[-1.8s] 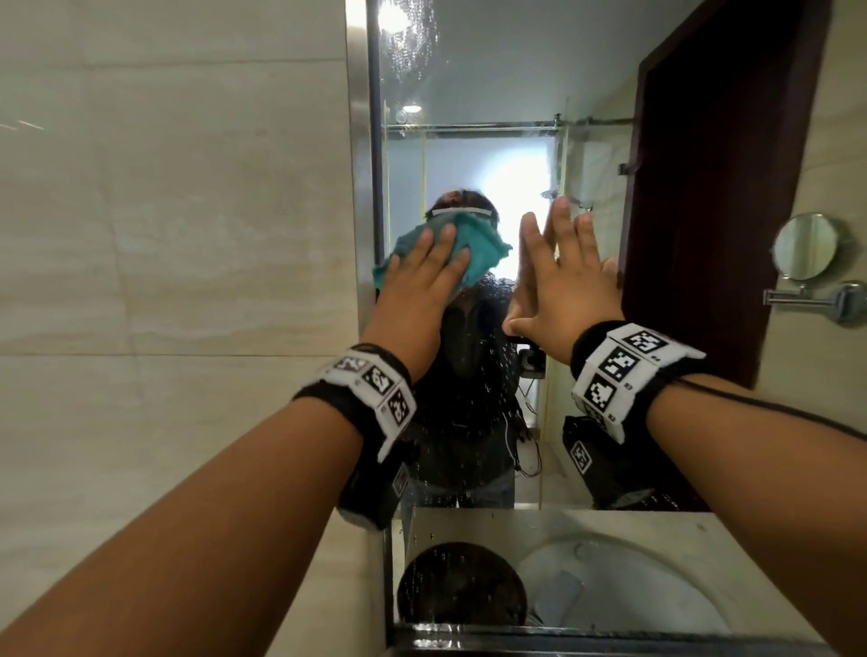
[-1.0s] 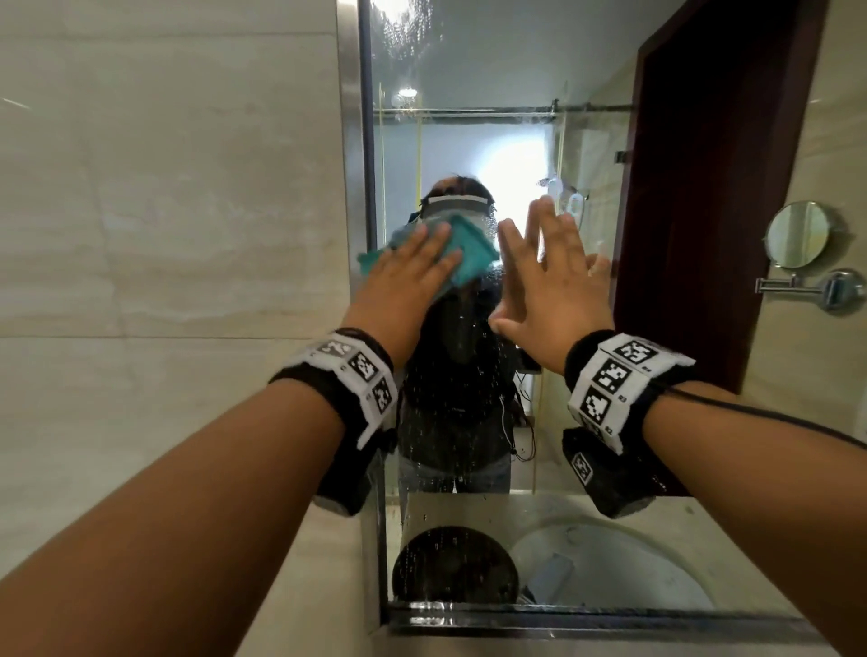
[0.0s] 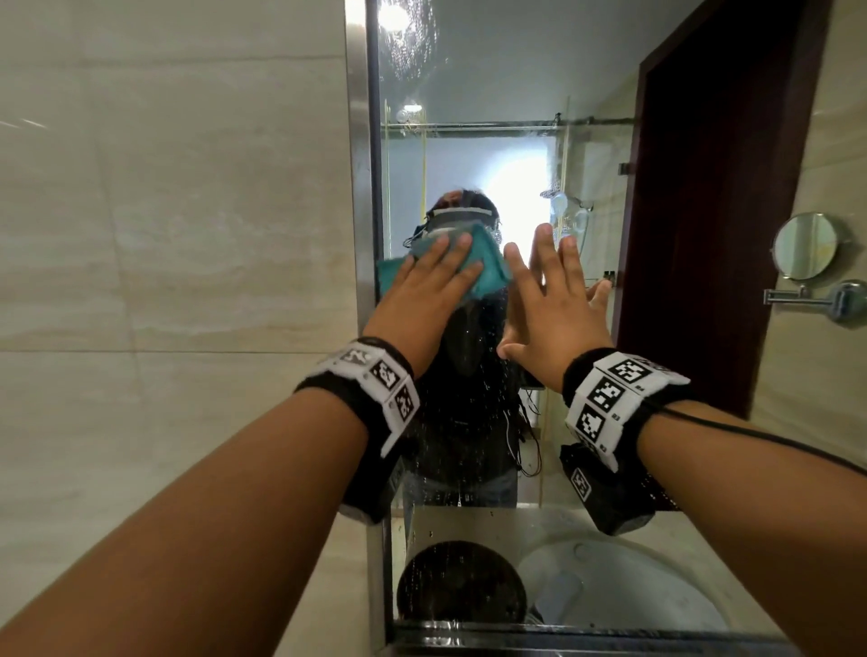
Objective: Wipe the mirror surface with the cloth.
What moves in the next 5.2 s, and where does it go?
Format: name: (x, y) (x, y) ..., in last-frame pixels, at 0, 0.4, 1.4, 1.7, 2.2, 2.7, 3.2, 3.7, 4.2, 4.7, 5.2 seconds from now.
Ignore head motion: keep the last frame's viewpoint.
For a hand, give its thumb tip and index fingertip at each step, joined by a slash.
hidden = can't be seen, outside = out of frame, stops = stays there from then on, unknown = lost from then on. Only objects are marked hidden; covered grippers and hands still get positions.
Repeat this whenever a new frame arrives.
teal cleaning cloth: (451, 263) (467, 275) (486, 210) (535, 281) (539, 289) (524, 289) (524, 330) (518, 318) (487, 295) (435, 266) (434, 330)
left hand: (442, 311)/(478, 242) (464, 318)/(499, 259) (499, 258)/(523, 182) (529, 319)/(572, 273) (545, 324)/(580, 284) (527, 334)/(576, 283) (533, 367)/(574, 320) (524, 357)/(571, 308) (510, 330)/(540, 279) (439, 309)/(452, 250) (438, 360)/(472, 306)
right hand: (499, 349)/(515, 243) (501, 347)/(513, 254) (562, 345)/(606, 222) (568, 337)/(606, 223) (564, 342)/(607, 222) (566, 340)/(606, 222) (571, 340)/(605, 224) (565, 338)/(605, 224) (565, 345)/(605, 224) (511, 361)/(522, 254) (509, 373)/(523, 256)

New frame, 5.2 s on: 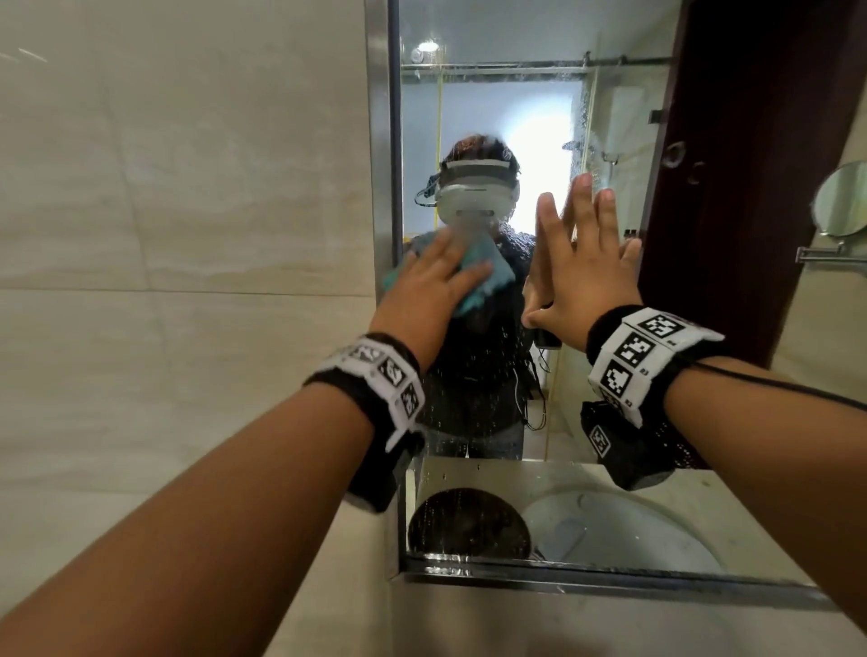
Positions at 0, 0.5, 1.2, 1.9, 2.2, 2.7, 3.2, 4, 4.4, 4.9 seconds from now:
teal cleaning cloth: (454, 272) (473, 294) (466, 333) (451, 297) (450, 369) (456, 382) (463, 373) (503, 230) (518, 220) (522, 195)
left hand: (457, 304)/(494, 248) (478, 330)/(520, 282) (465, 367)/(510, 323) (446, 334)/(475, 282) (438, 413)/(481, 374) (455, 411)/(499, 373) (461, 410)/(506, 366) (518, 280)/(543, 226) (518, 268)/(546, 207) (532, 249)/(555, 179)
right hand: (529, 319)/(551, 193) (529, 312)/(550, 193) (527, 316)/(549, 204) (515, 359)/(527, 251) (519, 358)/(528, 252) (519, 351)/(528, 252) (532, 352)/(546, 251) (574, 355)/(597, 256) (565, 362)/(596, 259) (574, 366)/(595, 259)

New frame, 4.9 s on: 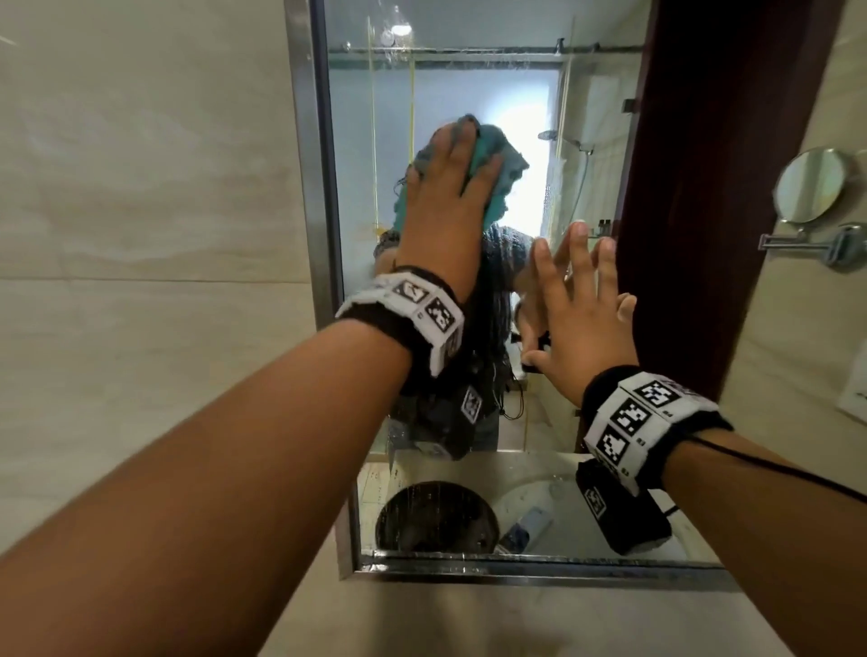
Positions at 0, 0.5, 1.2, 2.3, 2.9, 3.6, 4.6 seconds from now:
teal cleaning cloth: (465, 173) (469, 215) (467, 385) (440, 405) (428, 372) (400, 325) (398, 303)
left hand: (478, 231)/(498, 156) (484, 260)/(514, 192) (462, 420)/(516, 384) (415, 460)/(475, 419) (419, 402)/(469, 362) (395, 378)/(424, 311) (389, 346)/(405, 282)
right hand: (525, 354)/(542, 242) (520, 348)/(542, 244) (521, 352)/(545, 245) (509, 397)/(502, 297) (508, 401)/(502, 297) (509, 399)/(502, 300) (509, 382)/(499, 300)

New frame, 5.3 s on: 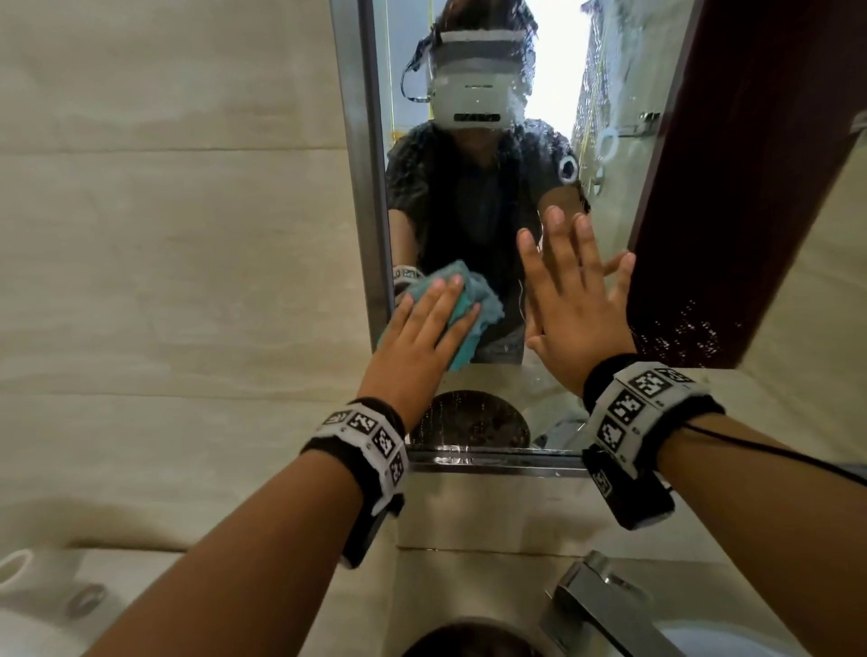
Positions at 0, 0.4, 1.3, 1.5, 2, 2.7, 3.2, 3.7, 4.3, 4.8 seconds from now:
teal cleaning cloth: (454, 312) (447, 250) (450, 257) (454, 272) (492, 267) (496, 364) (504, 363) (480, 343) (457, 364) (443, 308)
left hand: (426, 365)/(468, 296) (433, 309)/(463, 239) (432, 305)/(473, 239) (447, 323)/(488, 262) (493, 310)/(539, 250) (492, 401)/(540, 371) (484, 403)/(536, 366) (457, 390)/(507, 350) (431, 407)/(481, 364) (429, 347)/(458, 306)
right hand: (540, 333)/(529, 232) (538, 336)/(531, 234) (532, 345)/(530, 234) (530, 339)/(530, 235) (570, 349)/(581, 261) (571, 355)/(580, 261) (571, 342)/(581, 261) (576, 338)/(582, 261) (570, 326)/(582, 258) (535, 347)/(508, 281)

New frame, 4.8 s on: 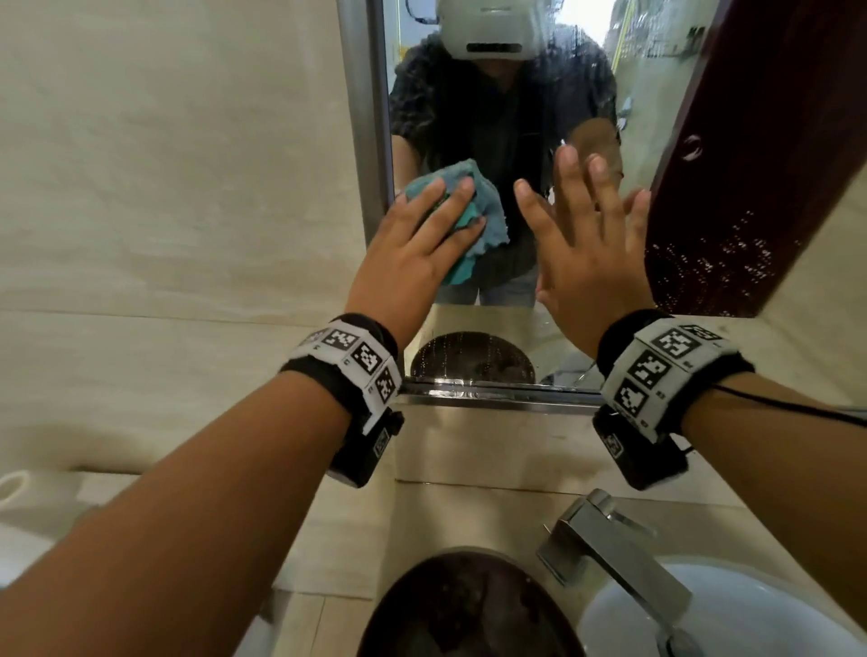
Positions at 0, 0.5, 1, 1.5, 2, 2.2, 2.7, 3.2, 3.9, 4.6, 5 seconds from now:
teal cleaning cloth: (452, 217) (453, 222) (446, 289) (445, 336) (469, 341) (459, 353) (446, 371) (472, 326) (483, 390) (520, 415) (510, 432)
left hand: (434, 264)/(469, 216) (434, 266)/(471, 219) (411, 328)/(466, 281) (417, 380)/(457, 335) (442, 384)/(484, 343) (430, 399)/(477, 357) (421, 413)/(466, 376) (448, 369)/(482, 327) (482, 406)/(479, 356) (476, 406)/(463, 405) (490, 410)/(464, 406)
right hand: (555, 268)/(532, 182) (558, 260)/(530, 182) (559, 254)/(532, 181) (563, 313)/(545, 226) (572, 295)/(547, 225) (572, 291)/(546, 226) (569, 292)/(547, 227) (575, 293)/(547, 229) (495, 395)/(493, 354) (541, 388)/(521, 386) (528, 405)/(509, 406)

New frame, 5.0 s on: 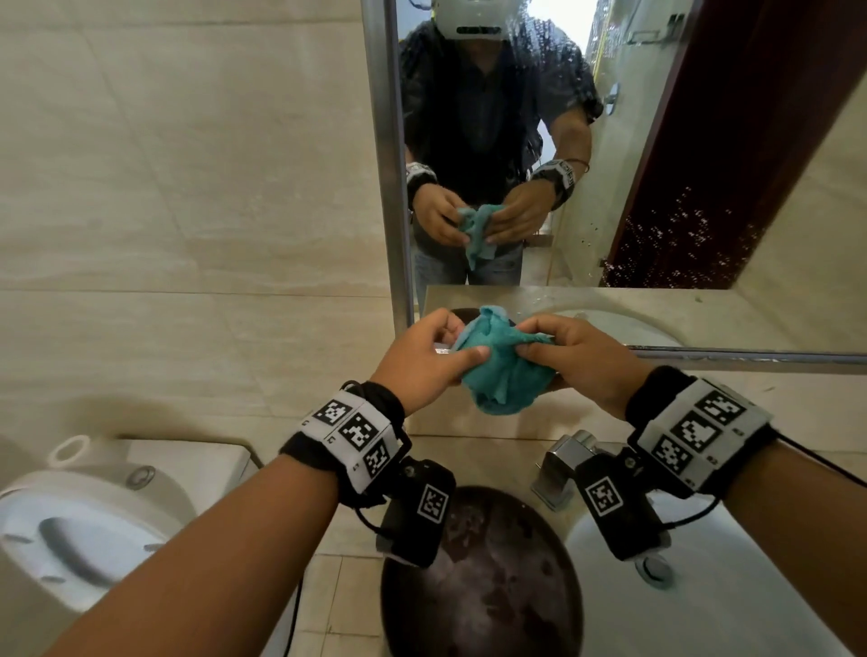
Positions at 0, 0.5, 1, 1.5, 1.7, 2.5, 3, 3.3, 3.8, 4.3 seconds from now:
teal cleaning cloth: (503, 360) (520, 388) (486, 387) (505, 346) (489, 347) (562, 161) (532, 200) (539, 204) (515, 211) (516, 203)
left hand: (487, 344)/(467, 343) (483, 409)/(472, 338) (489, 340)/(480, 333) (479, 326)/(481, 359) (481, 310)/(488, 323) (453, 266)/(453, 158) (433, 262)/(442, 162) stops
right hand: (515, 340)/(502, 342) (547, 313)/(527, 309) (520, 358)/(502, 324) (501, 342)/(520, 315) (491, 328)/(492, 326) (565, 167)/(572, 135) (526, 201)/(529, 171) (514, 237)/(520, 198) (521, 229)/(501, 212) (524, 226)/(506, 200)

